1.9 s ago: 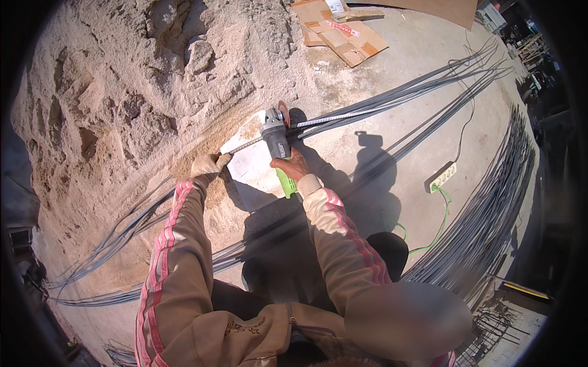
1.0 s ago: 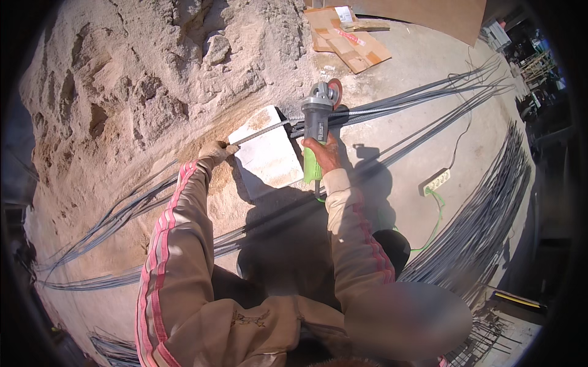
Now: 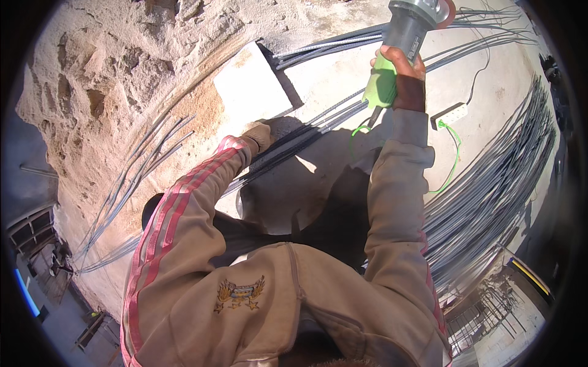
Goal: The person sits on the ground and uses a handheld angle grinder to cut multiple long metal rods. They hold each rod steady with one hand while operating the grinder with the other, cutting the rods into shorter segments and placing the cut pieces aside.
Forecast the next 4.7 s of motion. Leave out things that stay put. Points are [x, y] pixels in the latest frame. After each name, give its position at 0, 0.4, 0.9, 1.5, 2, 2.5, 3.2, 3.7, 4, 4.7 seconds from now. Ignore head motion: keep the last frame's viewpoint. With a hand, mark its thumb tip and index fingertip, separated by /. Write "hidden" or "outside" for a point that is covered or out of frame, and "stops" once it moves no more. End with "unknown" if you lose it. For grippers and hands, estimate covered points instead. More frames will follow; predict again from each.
green and grey angle grinder: [401, 44] [397, 45] [397, 47] [410, 52] [376, 26] [401, 51] [333, 50] [293, 74] [276, 90] hidden
long ribbed metal rod: hidden [290, 138] [288, 132] [288, 130] [258, 89] [265, 85] [257, 86] [241, 85] [239, 88] [238, 91]
left hand: [274, 140]/[266, 137] [293, 148]/[286, 140] [286, 137]/[284, 128] [276, 130]/[273, 129] [259, 95]/[255, 92] [262, 88]/[255, 92] [253, 93]/[245, 93] [235, 91]/[221, 94] [234, 90]/[223, 105] [233, 95]/[221, 108]
right hand: [385, 47]/[387, 45] [383, 44]/[385, 39] [388, 45]/[390, 37] [386, 43]/[390, 37] [358, 36]/[364, 31] [377, 68]/[384, 61] [314, 75]/[324, 55] [285, 92]/[298, 76] [270, 106]/[292, 86] unknown

